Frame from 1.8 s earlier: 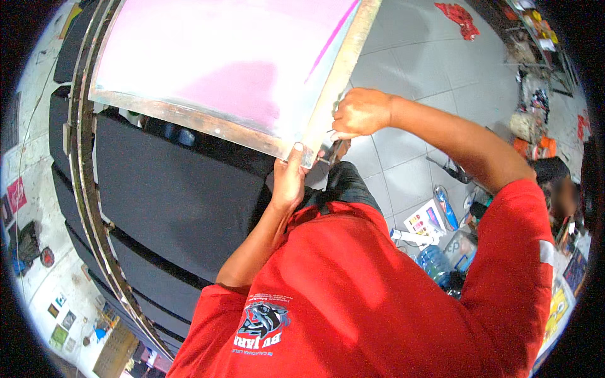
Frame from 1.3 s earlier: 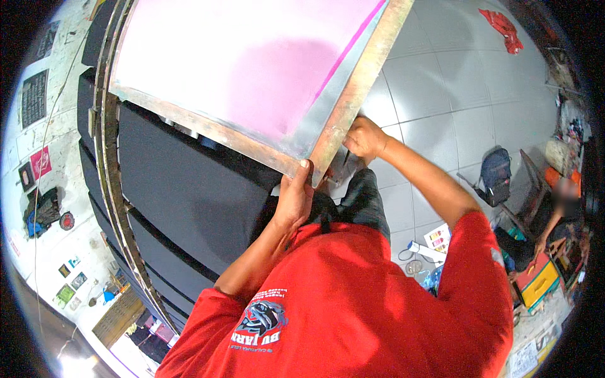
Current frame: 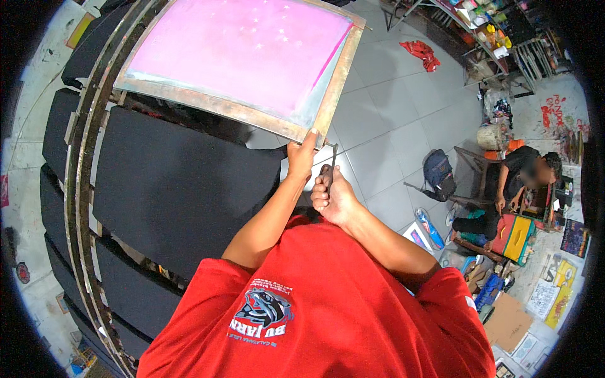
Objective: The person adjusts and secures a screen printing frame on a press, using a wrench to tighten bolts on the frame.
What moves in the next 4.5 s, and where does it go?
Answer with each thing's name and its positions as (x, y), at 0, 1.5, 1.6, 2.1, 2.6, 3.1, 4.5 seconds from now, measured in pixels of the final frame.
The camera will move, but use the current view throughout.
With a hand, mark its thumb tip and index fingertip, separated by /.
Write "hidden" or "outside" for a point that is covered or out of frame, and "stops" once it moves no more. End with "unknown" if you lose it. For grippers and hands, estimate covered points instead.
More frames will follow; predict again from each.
screen printing frame with pink mesh: (251, 55) (238, 59) (240, 55) (256, 37) (261, 38) (262, 36) (266, 20)
small silver wrench: (333, 163) (340, 162) (347, 170) (396, 51) (367, 34) (363, 36) (286, 137)
left hand: (314, 130)/(317, 130) (318, 133)/(324, 135) (317, 132)/(323, 134) (299, 144)/(306, 147) (293, 152)/(296, 151) (292, 151)/(294, 150) (311, 129)/(302, 118)
right hand: (331, 169)/(321, 181) (338, 161)/(329, 167) (349, 174)/(344, 180) (391, 48)/(386, 59) (362, 34)/(361, 39) (358, 37)/(358, 41) (333, 124)/(310, 120)

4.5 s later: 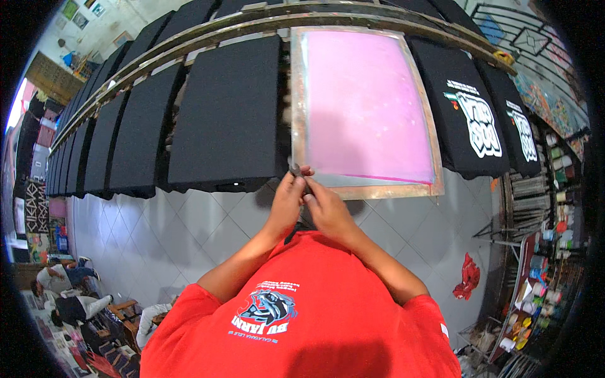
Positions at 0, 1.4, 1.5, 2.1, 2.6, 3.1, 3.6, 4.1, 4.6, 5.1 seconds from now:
screen printing frame with pink mesh: (366, 106) (386, 105) (391, 103) outside outside (365, 142) (370, 104) (363, 91) (361, 95) (355, 95)
small silver wrench: (299, 175) (211, 145) stops
left hand: (297, 181)/(307, 173) (302, 166)/(294, 162) (301, 160)/(293, 157) (175, 12)/(191, 37) unknown
right hand: (312, 198)/(309, 181) (448, 157)/(443, 155) (457, 149)/(450, 147) unknown

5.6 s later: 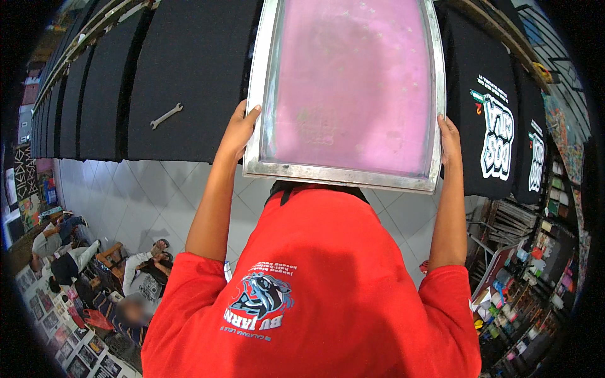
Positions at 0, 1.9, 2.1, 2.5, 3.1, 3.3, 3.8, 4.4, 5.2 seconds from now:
screen printing frame with pink mesh: (350, 76) (349, 79) (349, 81) (350, 81) (350, 80) (350, 79) (347, 76) (354, 63) (349, 75)
left hand: (260, 107)/(260, 102) (262, 105)/(264, 101) (262, 105)/(264, 101) (262, 106)/(264, 102) (261, 105)/(264, 103) (261, 105)/(263, 103) (261, 106)/(263, 103) (260, 106)/(260, 104) (260, 154)/(259, 148)
right hand: (439, 116)/(432, 115) (443, 117)/(436, 116) (443, 116)/(435, 116) (443, 116)/(435, 115) (443, 115)/(436, 114) (443, 114)/(435, 114) (442, 115)/(435, 115) (441, 116)/(433, 115) (440, 171)/(433, 165)

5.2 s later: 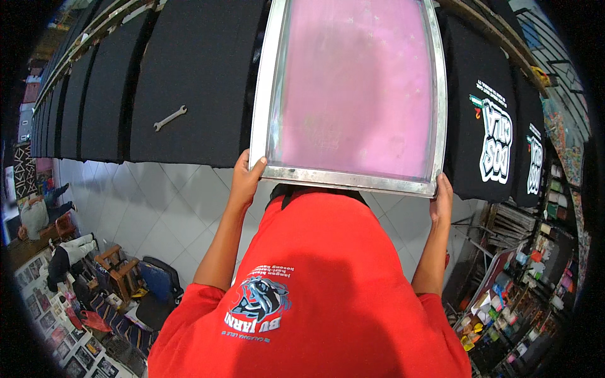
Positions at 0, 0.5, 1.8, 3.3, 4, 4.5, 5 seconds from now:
right hand: (440, 175)/(433, 169) (440, 171)/(433, 166) (441, 170)/(434, 165) (441, 170)/(434, 165) (441, 168)/(434, 164) (513, 324)/(486, 310) unknown

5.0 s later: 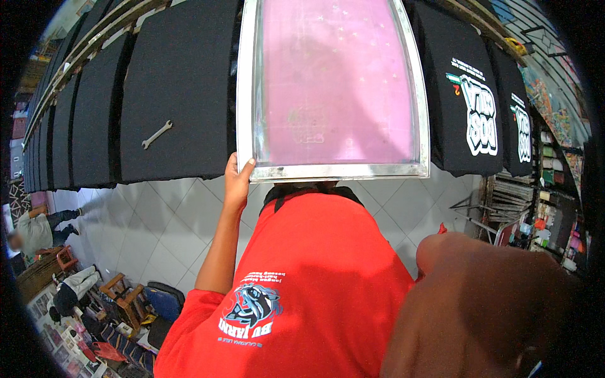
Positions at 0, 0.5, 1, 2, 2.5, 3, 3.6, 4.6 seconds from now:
screen printing frame with pink mesh: (333, 76) (334, 75) (337, 71) (338, 68) (332, 64) stops
left hand: (253, 159)/(251, 154) (253, 159)/(251, 154) (237, 162)/(243, 156) (258, 185)/(258, 170) (267, 179)/(268, 167) (268, 178)/(267, 166) (268, 179)/(266, 166) (264, 181)/(258, 168)

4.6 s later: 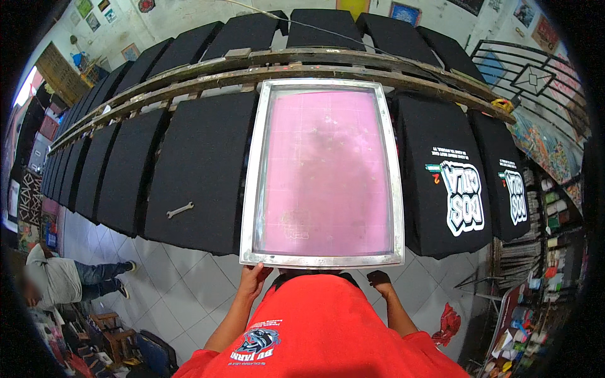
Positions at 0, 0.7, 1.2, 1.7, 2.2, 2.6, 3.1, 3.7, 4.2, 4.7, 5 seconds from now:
left hand: (262, 263)/(259, 253) (248, 268)/(260, 269) (234, 299)/(232, 303) (215, 272)/(214, 275) (245, 212)/(238, 196) (258, 201)/(251, 182) (265, 212)/(252, 193) stops
right hand: (369, 280)/(366, 276) (378, 286)/(376, 285) (361, 295)/(363, 295) (367, 313)/(369, 315) (407, 208)/(402, 209) (405, 120)/(402, 123) (379, 86)/(383, 91) stops

